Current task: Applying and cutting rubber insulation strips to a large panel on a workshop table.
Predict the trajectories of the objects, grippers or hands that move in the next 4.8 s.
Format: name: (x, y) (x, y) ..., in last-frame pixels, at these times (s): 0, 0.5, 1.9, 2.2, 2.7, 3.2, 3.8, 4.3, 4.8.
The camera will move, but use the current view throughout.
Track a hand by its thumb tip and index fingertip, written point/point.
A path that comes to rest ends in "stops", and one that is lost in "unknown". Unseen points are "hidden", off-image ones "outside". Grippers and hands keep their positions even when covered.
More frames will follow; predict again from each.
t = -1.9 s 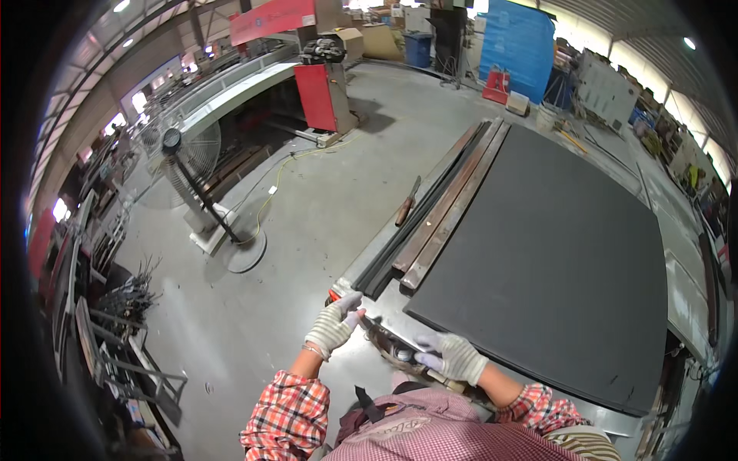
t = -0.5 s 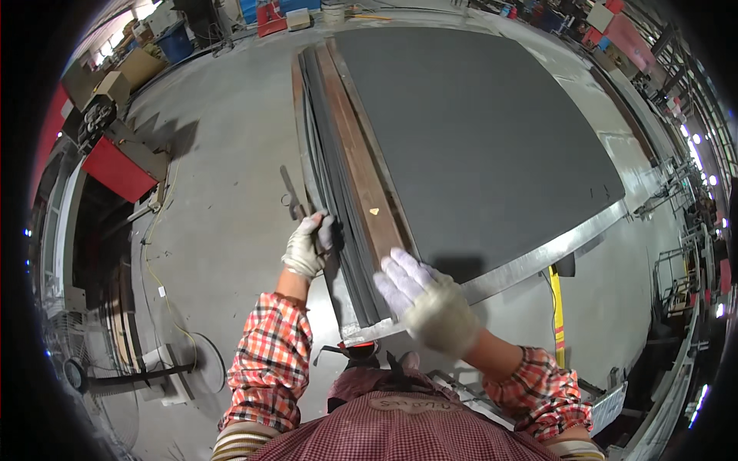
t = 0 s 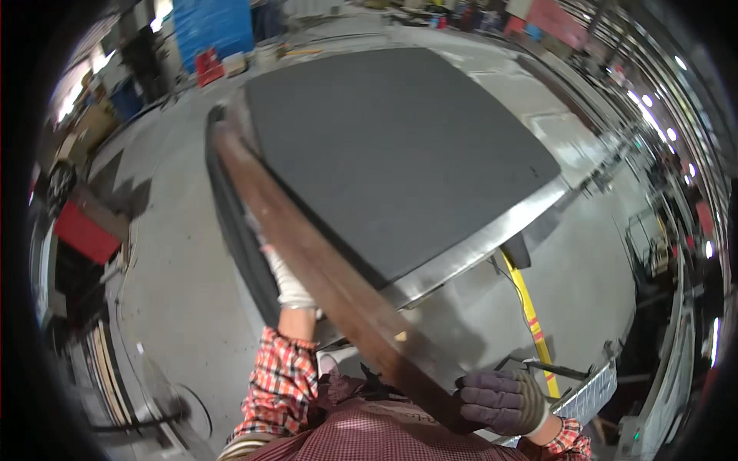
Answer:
wooden-handled knife: hidden hidden (579, 183) (577, 190) (574, 194) (587, 184) (594, 176) (588, 169) (576, 155)
long rust-brown bar: (317, 271) (415, 151) (562, 147) (555, 139) (555, 139) (589, 141) stops
left hand: (263, 241)/(292, 221) (470, 183)/(467, 171) (568, 199)/(562, 200) (571, 205)/(565, 206) (570, 209)/(565, 209) (581, 196)/(571, 192) (569, 177)/(566, 168) stops
right hand: (477, 410)/(466, 406) (534, 332)/(543, 289) (575, 174)/(575, 169) (564, 164)/(562, 157) (558, 162)/(555, 153) (583, 175)/(578, 167) (594, 186)/(592, 185) (589, 177)/(585, 179) (574, 169)/(570, 163)

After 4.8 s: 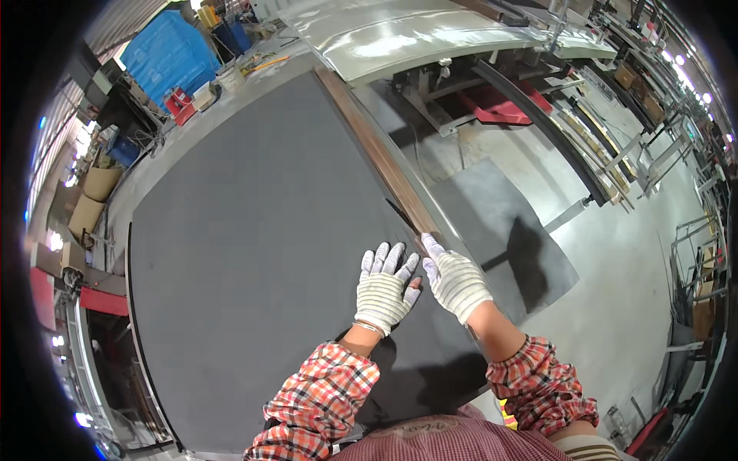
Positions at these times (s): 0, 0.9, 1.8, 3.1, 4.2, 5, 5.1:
wooden-handled knife: (413, 228) (412, 222) hidden (435, 290) (441, 299) (484, 369) (496, 361)
left hand: (417, 284)/(414, 257) (409, 281)/(403, 253) (357, 193)/(357, 179) unknown
right hand: (432, 261)/(432, 236) (414, 250)/(415, 228) (382, 196)/(385, 191) (439, 318)/(448, 312) (458, 332)/(457, 326) (495, 386)/(506, 381) (510, 386)/(518, 382)

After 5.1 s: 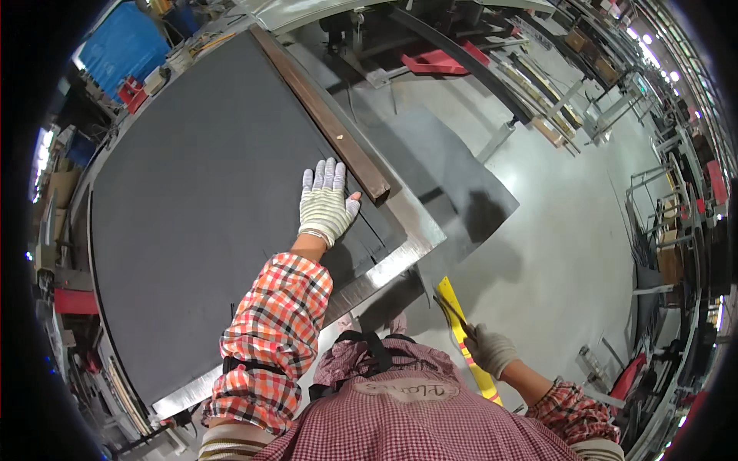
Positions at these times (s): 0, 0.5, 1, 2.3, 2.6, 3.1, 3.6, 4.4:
wooden-handled knife: (453, 313) (183, 182) (183, 182) (183, 182) (183, 182) (183, 182) (183, 182) hidden
bundle of black rubber offcuts: hidden hidden (344, 179) hidden hidden (332, 115) (232, 14) hidden
left hand: (355, 195)/(341, 164) (350, 197)/(336, 167) (345, 194)/(333, 164) (345, 194)/(331, 166) (339, 191)/(322, 163) (298, 137)/(272, 116) (243, 128)/(256, 81) outside/(134, 457)
right hand: (468, 336)/(476, 333) (368, 170)/(381, 161) (354, 206)/(377, 209) (529, 222)/(524, 218) (327, 107)/(350, 99) (307, 77)/(303, 89) (195, 21)/(210, 20) unknown

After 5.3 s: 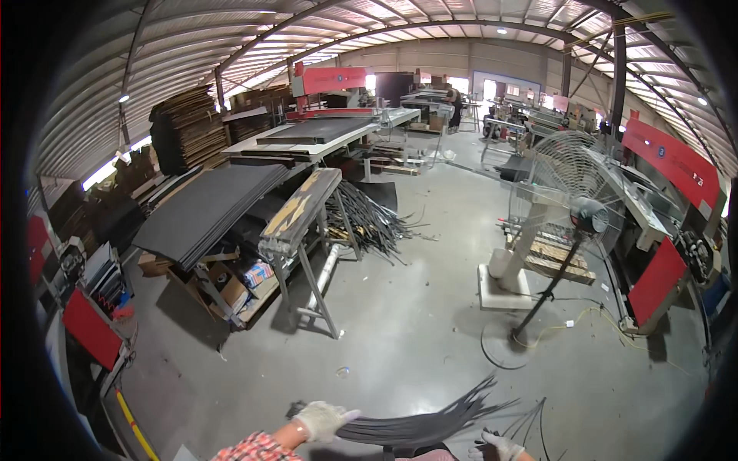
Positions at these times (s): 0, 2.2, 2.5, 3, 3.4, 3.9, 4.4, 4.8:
left hand: (341, 436)/(358, 413) (379, 183)/(378, 184) (401, 205)/(404, 208) (456, 263)/(459, 270) (509, 344)/(510, 350) (574, 377)/(574, 380) (606, 355)/(605, 356) (605, 367)/(606, 372)
right hand: (490, 428)/(478, 433) (399, 187)/(405, 189) (425, 247)/(422, 256) (434, 286)/(427, 289) (397, 373)/(390, 366) outside unknown

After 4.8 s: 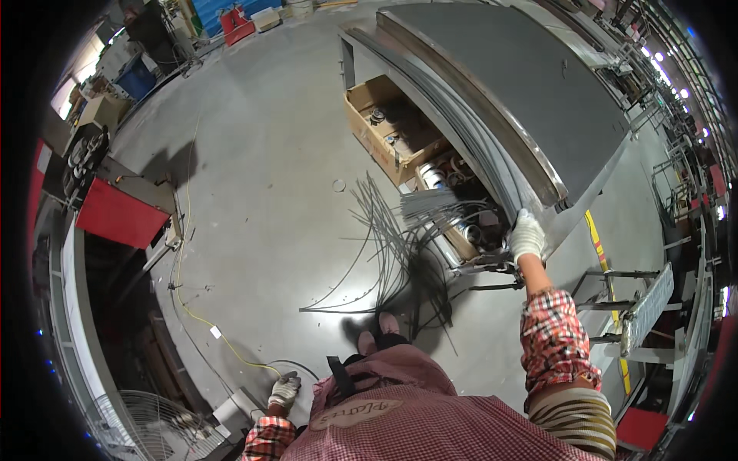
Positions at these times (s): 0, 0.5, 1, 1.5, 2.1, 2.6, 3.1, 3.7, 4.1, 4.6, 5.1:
long worn steel bar: (490, 101) (490, 101) (490, 101) (490, 101) (490, 101) (490, 101) (490, 101) (490, 101) (490, 101) (490, 101) (451, 60)
large dark rubber sheet stack: (542, 86) (542, 86) (542, 86) (542, 86) (542, 86) (542, 86) (542, 86) (542, 86) (542, 86) (542, 86) (516, 80)
bundle of thin rubber strips: (461, 121) (391, 237) (391, 237) (391, 237) (391, 237) (391, 237) (391, 237) hidden hidden hidden hidden
left hand: (300, 389)/(301, 379) (314, 347)/(316, 341) (291, 304)/(292, 299) (222, 251)/(226, 249) (229, 217)/(232, 218) (241, 191)/(243, 196) (241, 101)/(240, 105) (311, 30)/(310, 35) (369, 9)/(369, 13) outside (524, 20)/(528, 22)
right hand: (513, 231)/(519, 220) (448, 320)/(453, 311) (420, 286)/(429, 280) (340, 247)/(354, 244) (343, 240)/(356, 239) (362, 44)/(374, 42) (409, 18)/(430, 20) (417, 15)/(433, 17) (413, 37)/(403, 53) (406, 34)/(387, 41) (399, 25)/(377, 24)

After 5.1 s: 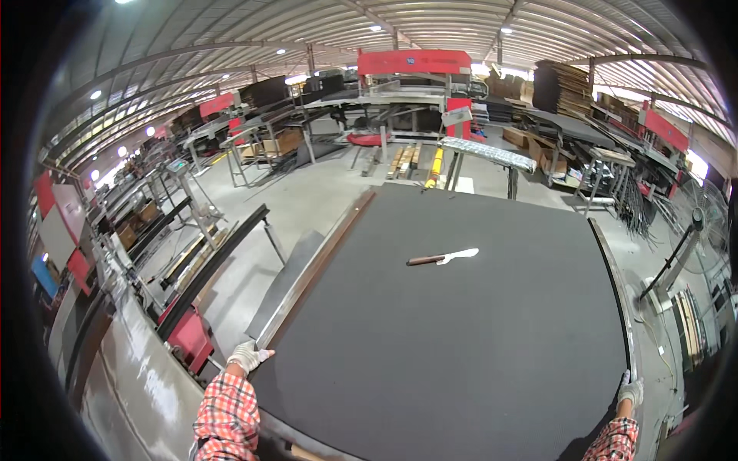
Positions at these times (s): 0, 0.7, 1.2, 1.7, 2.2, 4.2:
long rust-brown bar: (317, 265) (344, 230) (351, 234) (365, 236) (458, 262) hidden
long worn steel bar: (619, 294) (620, 291) (624, 294) (632, 301) (629, 311) hidden
large dark rubber sheet stack: (455, 323) (472, 331) (481, 340) (494, 343) (512, 335) (454, 411)
left hand: (273, 353)/(257, 348) (312, 287)/(293, 279) (306, 306)/(290, 297) (314, 309)/(295, 298) (629, 387)/(634, 363) unknown
right hand: (629, 373)/(643, 380) (631, 362)/(644, 372) (638, 364)/(651, 371) (644, 373)/(650, 384) (634, 384)/(641, 378) outside

